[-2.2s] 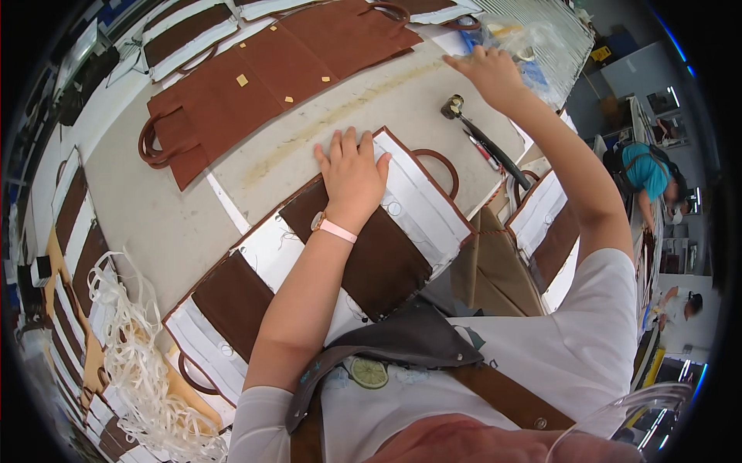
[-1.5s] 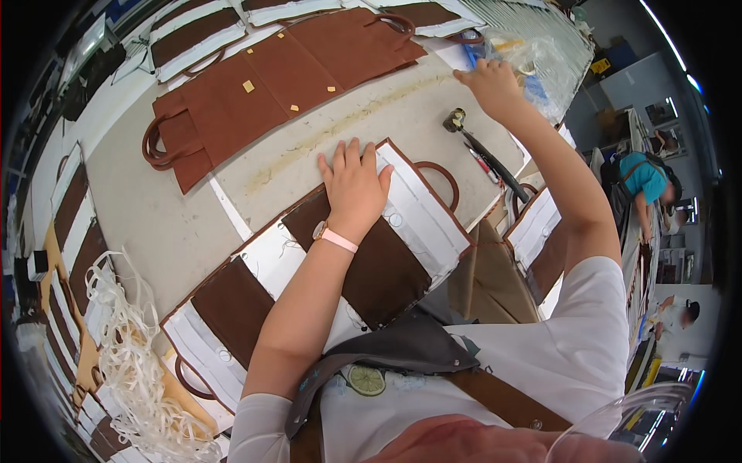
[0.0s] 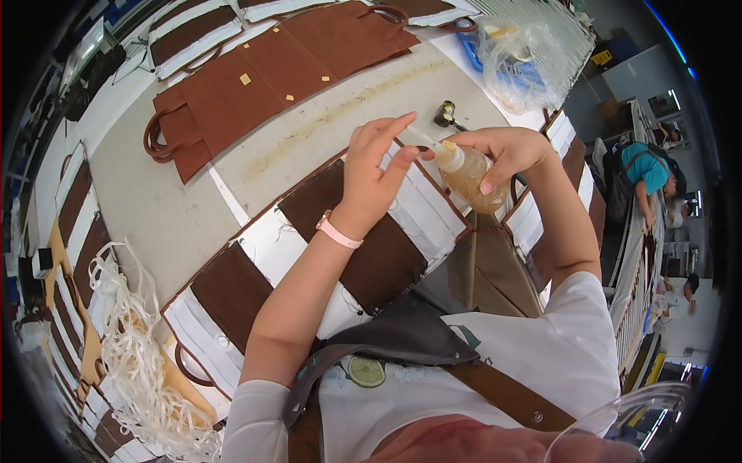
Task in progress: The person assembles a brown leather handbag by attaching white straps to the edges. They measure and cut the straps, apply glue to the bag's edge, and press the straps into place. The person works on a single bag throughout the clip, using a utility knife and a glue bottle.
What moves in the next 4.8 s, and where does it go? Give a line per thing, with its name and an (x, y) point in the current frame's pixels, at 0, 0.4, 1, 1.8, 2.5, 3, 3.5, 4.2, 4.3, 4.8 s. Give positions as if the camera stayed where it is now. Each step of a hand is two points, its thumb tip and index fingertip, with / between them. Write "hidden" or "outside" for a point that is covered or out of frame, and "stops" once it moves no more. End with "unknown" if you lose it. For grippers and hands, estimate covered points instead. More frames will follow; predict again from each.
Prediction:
clear squeeze bottle of amber glue: (470, 176) (460, 184) (493, 140) (462, 133) (460, 143) (419, 171) (418, 172) (437, 142) (440, 145) (420, 167)
left hand: (418, 150)/(413, 121) (455, 183)/(463, 173) (439, 172)/(440, 155) (348, 141)/(348, 134) (359, 136)/(355, 138) (352, 135)/(351, 136) (347, 134)/(349, 131) stops
right hand: (483, 195)/(431, 158) (464, 196)/(414, 158) (524, 136)/(501, 114) (487, 136)/(479, 117) (471, 156)/(481, 131) (418, 193)/(434, 149) (417, 189)/(431, 151) (450, 142)/(454, 135) (444, 147)/(455, 135) (414, 187)/(437, 139)

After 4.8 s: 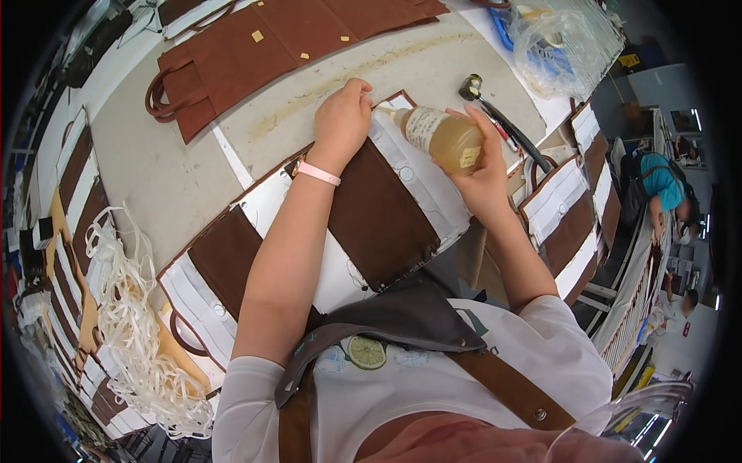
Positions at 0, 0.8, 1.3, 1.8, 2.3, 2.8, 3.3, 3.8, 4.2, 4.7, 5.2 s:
clear squeeze bottle of amber glue: (442, 138) (466, 121) (454, 131) (463, 138) (440, 151) (472, 129) (515, 116) (559, 100) (547, 87) stops
hammer with black handle: (502, 122) (502, 122) (502, 122) (502, 122) (502, 122) (502, 122) (502, 122) (502, 122) (502, 122) (487, 118) (333, 131)
left hand: (364, 97)/(365, 93) (364, 96)/(365, 88) (363, 109)/(365, 93) (362, 107)/(365, 91) (363, 108)/(366, 92) (363, 106)/(367, 92) (363, 104)/(368, 93) (348, 96)/(352, 83) (359, 104)/(361, 89) (288, 189)/(283, 159) (292, 189)/(285, 160)
right hand: (433, 158)/(463, 110) (473, 124)/(482, 118) (463, 138)/(471, 128) (454, 154)/(485, 137) (431, 169)/(468, 138) (480, 136)/(493, 121) (537, 122)/(528, 107) (551, 98)/(555, 79) (528, 92)/(525, 88) (513, 124)/(514, 115) (476, 45)/(464, 62)

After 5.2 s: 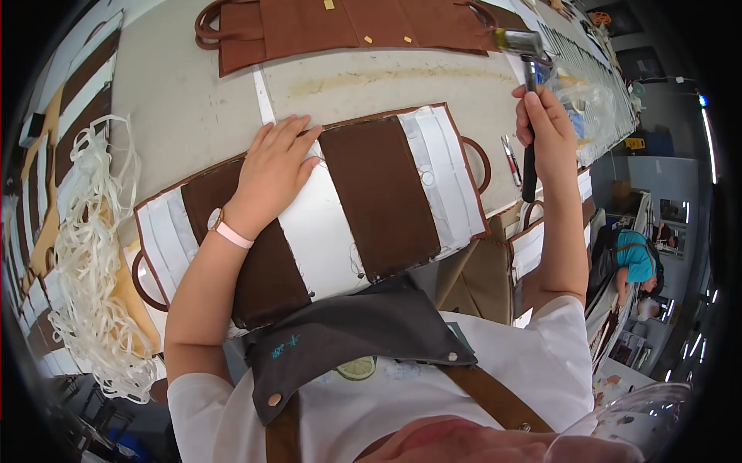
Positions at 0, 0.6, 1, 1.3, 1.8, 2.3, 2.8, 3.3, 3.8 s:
hammer with black handle: (531, 98) (435, 93) (335, 34) (263, 103) (164, 119) (187, 180) (146, 153) (112, 169) (152, 206)
left hand: (312, 158)/(316, 127) (315, 160)/(320, 127) (293, 142)/(297, 130) (277, 134)/(283, 124) (208, 99)/(208, 84) (190, 182)/(186, 172) (193, 186)/(174, 180) (165, 195)/(158, 188) (160, 184)/(162, 181)
right hand: (529, 89)/(511, 99) (453, 113)/(467, 126) (426, 55)/(431, 85) (387, 91)/(416, 109) (392, 71)/(416, 96) (291, 122)/(326, 126) (285, 99)/(325, 108) (185, 140)/(224, 140) (221, 164)/(249, 153)

